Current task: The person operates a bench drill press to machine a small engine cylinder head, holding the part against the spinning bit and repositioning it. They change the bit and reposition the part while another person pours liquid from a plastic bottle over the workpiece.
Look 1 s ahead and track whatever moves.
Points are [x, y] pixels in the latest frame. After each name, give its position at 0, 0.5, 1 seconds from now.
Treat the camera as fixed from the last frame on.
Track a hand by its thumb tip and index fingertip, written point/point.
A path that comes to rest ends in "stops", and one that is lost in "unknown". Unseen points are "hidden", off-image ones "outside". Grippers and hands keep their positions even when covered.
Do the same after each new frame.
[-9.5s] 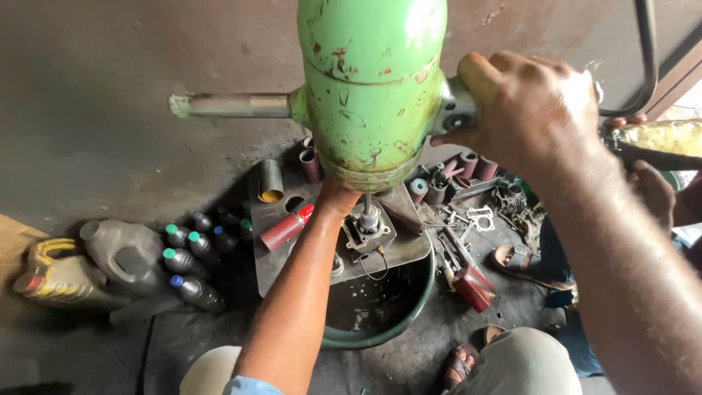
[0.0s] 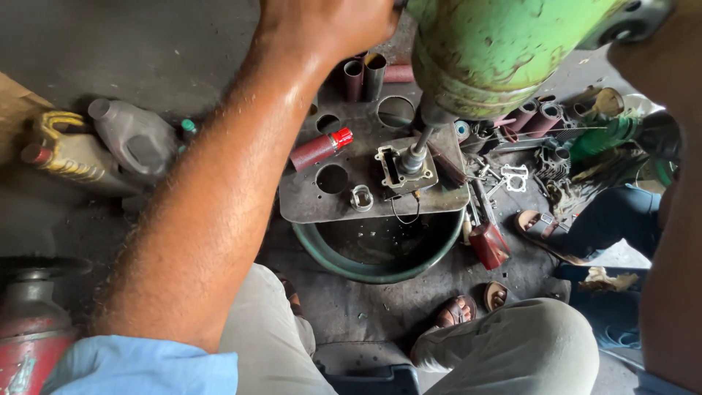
large green power drill: [499, 38] [491, 50] [484, 52]
right hand: [613, 46]/[621, 40] [582, 54]/[592, 26] [593, 57]/[613, 41]

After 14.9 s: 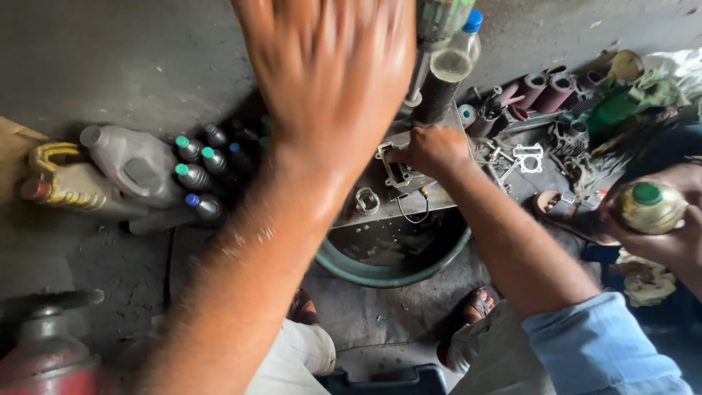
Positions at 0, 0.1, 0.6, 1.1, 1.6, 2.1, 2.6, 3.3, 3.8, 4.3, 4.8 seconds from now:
metal cylinder honing bit: hidden hidden [420, 129] [348, 158] [347, 162] stops
blue-capped plastic bottle of dark liquid: [446, 72] [446, 72] [446, 72] [446, 72] [464, 128] [480, 178] [531, 231] [523, 229] [548, 225] [533, 231] [529, 231]
right hand: [393, 157]/[417, 137] [398, 158]/[417, 142] [430, 134]/[409, 117] [448, 121]/[473, 86] [448, 101]/[469, 70] [487, 208]/[515, 173] [507, 232]/[515, 210] [497, 220]/[500, 209] [514, 214]/[517, 204] [503, 214]/[505, 210] [502, 225]/[508, 209]

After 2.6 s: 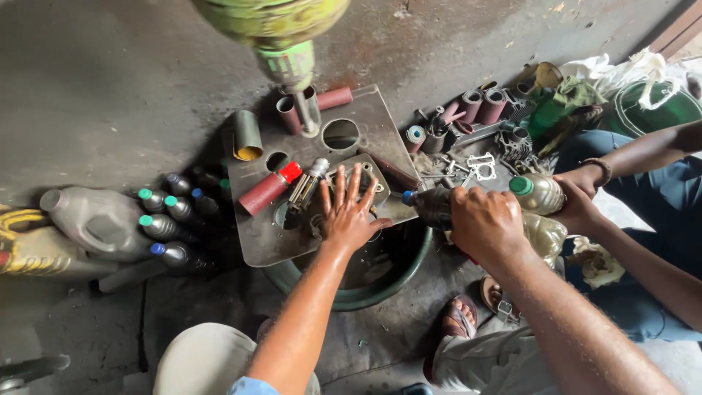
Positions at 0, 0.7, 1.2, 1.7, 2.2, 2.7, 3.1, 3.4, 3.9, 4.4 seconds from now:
blue-capped plastic bottle of dark liquid: [477, 217] [471, 217] [492, 210] [479, 217] [476, 218] [448, 204] [451, 208] [463, 203] [471, 198] [481, 203]
small metal piston: [332, 224] [332, 224] [332, 224] [332, 224] [328, 227] [324, 229] [337, 188] [348, 182] [357, 173] [357, 180]
left hand: [390, 222]/[371, 176] [377, 221]/[356, 185] [390, 197]/[362, 168] [350, 188]/[354, 190] [357, 187]/[356, 192] [336, 241]/[315, 218] [349, 199]/[340, 181] [351, 200]/[355, 174] [359, 180]/[355, 163] [351, 159]/[360, 166]
right hand: [463, 224]/[466, 203] [452, 215]/[454, 204] [466, 207]/[468, 198] [455, 208]/[457, 205] [458, 218]/[460, 203] [438, 232]/[450, 198] [437, 222]/[435, 191] [448, 212]/[445, 190] [453, 205]/[450, 188] [464, 210]/[462, 192]

